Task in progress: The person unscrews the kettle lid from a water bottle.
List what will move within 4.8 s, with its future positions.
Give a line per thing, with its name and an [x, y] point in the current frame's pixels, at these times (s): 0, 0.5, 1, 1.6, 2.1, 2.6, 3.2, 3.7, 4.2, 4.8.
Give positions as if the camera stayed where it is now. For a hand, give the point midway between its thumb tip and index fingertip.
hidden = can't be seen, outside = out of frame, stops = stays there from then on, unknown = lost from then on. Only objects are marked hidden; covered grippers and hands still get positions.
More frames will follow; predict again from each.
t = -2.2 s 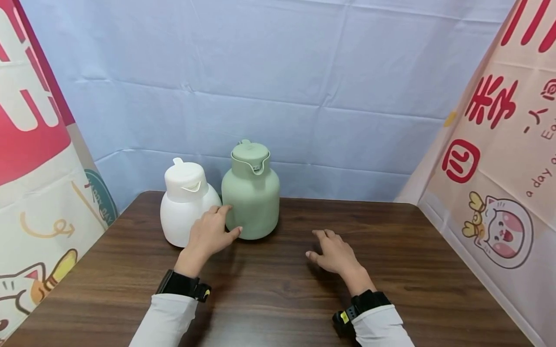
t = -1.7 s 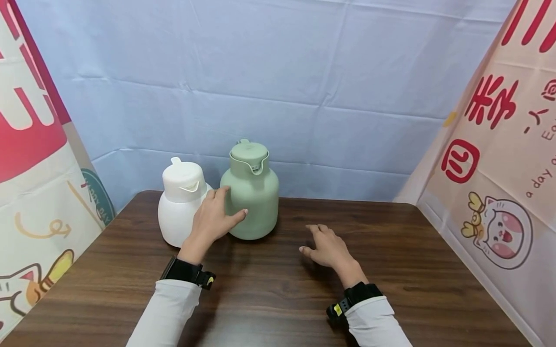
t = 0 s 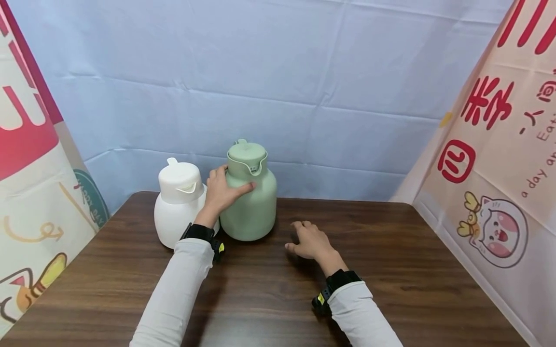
green kettle: [248, 200] [249, 202] [249, 202] [249, 203] [254, 209] [260, 215] [264, 221] [269, 225] stops
green kettle lid: [247, 151] [248, 153] [248, 152] [249, 154] [254, 158] [261, 163] [264, 168] [269, 171] stops
left hand: [246, 175] [249, 175] [249, 174] [250, 176] [254, 181] [259, 187] [260, 195] [267, 200] [254, 193] [240, 175]
right hand: [295, 233] [297, 235] [298, 236] [299, 237] [302, 240] [309, 243] [319, 247] [322, 247] [325, 246] [323, 243]

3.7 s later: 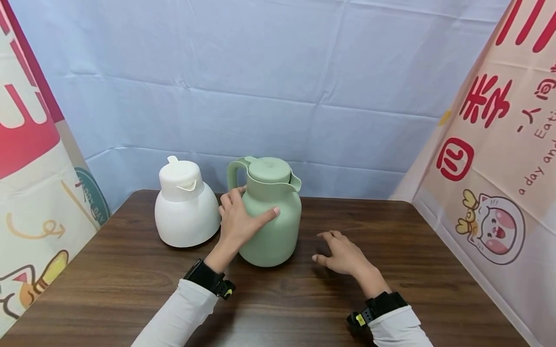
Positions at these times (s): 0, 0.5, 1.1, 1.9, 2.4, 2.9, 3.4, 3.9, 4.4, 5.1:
green kettle: [269, 223] [268, 223] [267, 223] [267, 223] [266, 223] [269, 224] [269, 225] [271, 228] [278, 233] [295, 244]
green kettle lid: [269, 169] [268, 169] [268, 169] [268, 169] [268, 170] [270, 171] [272, 172] [274, 174] [282, 179] [301, 189]
left hand: [267, 198] [254, 190] [240, 173] [248, 168] [247, 172] [243, 176] [237, 190] [236, 194] [241, 203] [257, 212]
right hand: [321, 245] [324, 244] [322, 240] [309, 234] [309, 233] [311, 237] [313, 243] [316, 248] [323, 259] [339, 273]

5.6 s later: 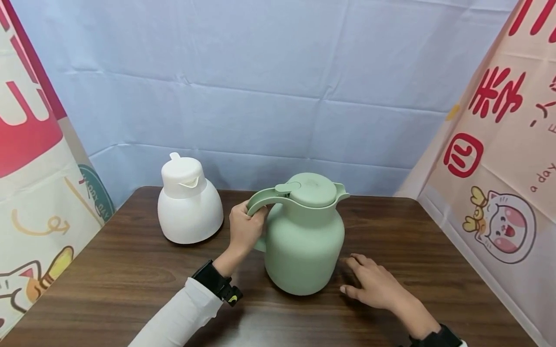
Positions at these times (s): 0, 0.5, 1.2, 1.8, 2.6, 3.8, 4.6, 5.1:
right hand: [348, 273] [351, 256] [356, 217] [354, 188] [333, 172] [295, 180] [295, 176] [297, 182]

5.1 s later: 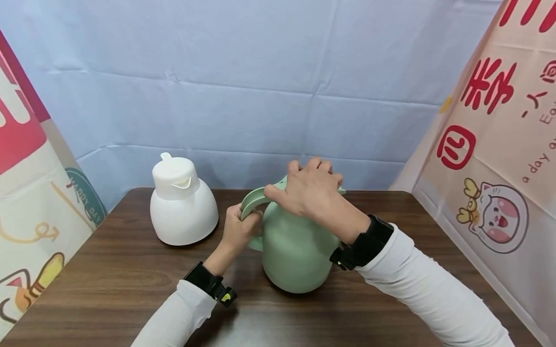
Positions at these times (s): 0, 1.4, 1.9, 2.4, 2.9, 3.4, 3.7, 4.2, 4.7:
right hand: [291, 180] [290, 191] [299, 195] [316, 200] [335, 205] [342, 193] [340, 186] [335, 176] [326, 170]

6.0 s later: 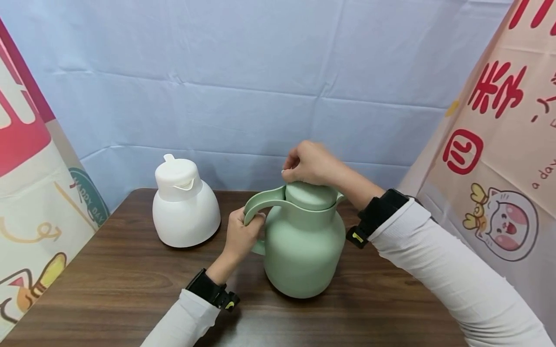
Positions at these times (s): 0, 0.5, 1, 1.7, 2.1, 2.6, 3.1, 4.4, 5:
right hand: [293, 174] [285, 183] [282, 194] [302, 212] [326, 214] [350, 198] [348, 189] stops

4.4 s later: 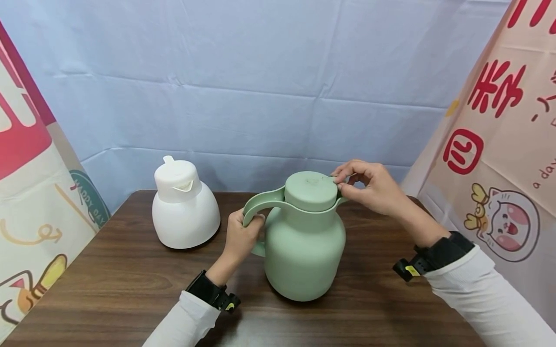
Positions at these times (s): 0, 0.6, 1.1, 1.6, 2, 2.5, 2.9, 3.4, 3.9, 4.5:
right hand: [344, 185] [344, 187] [345, 189] [333, 184] [319, 187] [308, 191] [307, 191] [303, 196] [297, 197] [300, 182]

